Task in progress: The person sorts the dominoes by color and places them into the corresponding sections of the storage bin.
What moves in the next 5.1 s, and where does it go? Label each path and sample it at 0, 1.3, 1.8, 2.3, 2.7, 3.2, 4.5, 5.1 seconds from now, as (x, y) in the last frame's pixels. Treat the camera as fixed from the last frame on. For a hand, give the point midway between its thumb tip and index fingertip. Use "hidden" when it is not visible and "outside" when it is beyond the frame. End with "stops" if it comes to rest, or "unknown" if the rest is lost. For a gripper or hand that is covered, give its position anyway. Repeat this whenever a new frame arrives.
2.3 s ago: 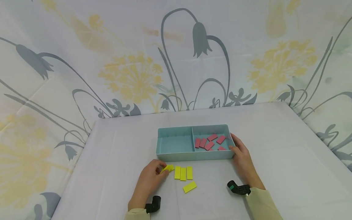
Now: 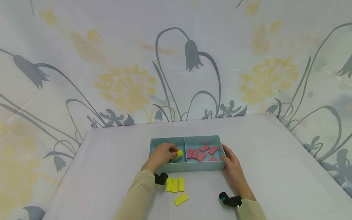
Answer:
left hand: (180, 153) (179, 156) (179, 152) (179, 149) (174, 150) (169, 162) (164, 179) (166, 182)

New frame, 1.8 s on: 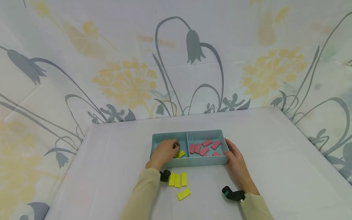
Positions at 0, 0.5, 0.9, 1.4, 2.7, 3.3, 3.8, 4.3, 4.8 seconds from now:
left hand: (181, 147) (181, 144) (176, 145) (171, 158) (167, 174) stops

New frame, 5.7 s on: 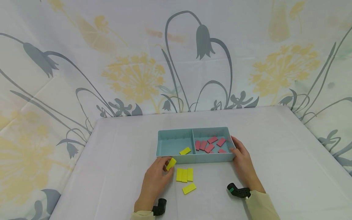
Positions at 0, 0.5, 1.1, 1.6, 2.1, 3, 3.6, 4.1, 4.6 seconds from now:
yellow domino: (171, 164) (170, 160) (170, 150) (177, 145) (181, 143) (188, 144) stops
left hand: (174, 163) (174, 159) (174, 150) (181, 145) (185, 144) (188, 145) (188, 144) (189, 143) (191, 137)

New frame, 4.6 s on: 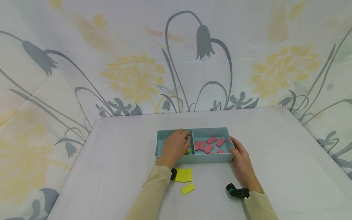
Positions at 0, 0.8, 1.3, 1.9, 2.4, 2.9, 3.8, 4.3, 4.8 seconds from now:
left hand: (190, 137) (187, 139) (183, 149) (181, 162) (177, 167) (182, 173) (183, 175) (182, 174) (180, 171)

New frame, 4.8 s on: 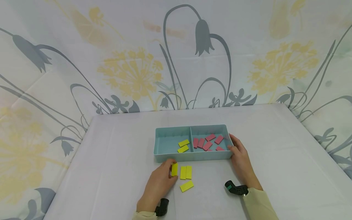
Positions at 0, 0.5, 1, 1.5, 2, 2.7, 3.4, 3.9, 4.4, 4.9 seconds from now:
yellow domino: (174, 169) (175, 166) (175, 161) (171, 155) (171, 148) (172, 141) (174, 137) (176, 140) (176, 142) (176, 143)
left hand: (178, 169) (179, 167) (178, 161) (174, 155) (175, 148) (175, 141) (177, 137) (178, 140) (179, 143) (179, 144)

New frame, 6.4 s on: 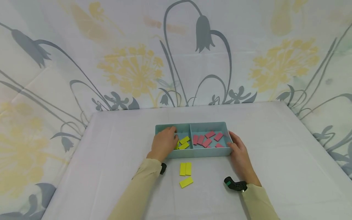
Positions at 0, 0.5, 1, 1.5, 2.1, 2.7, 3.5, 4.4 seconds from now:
left hand: (178, 134) (179, 132) (180, 140) (180, 153) (180, 160) (182, 162) (188, 170) (188, 176)

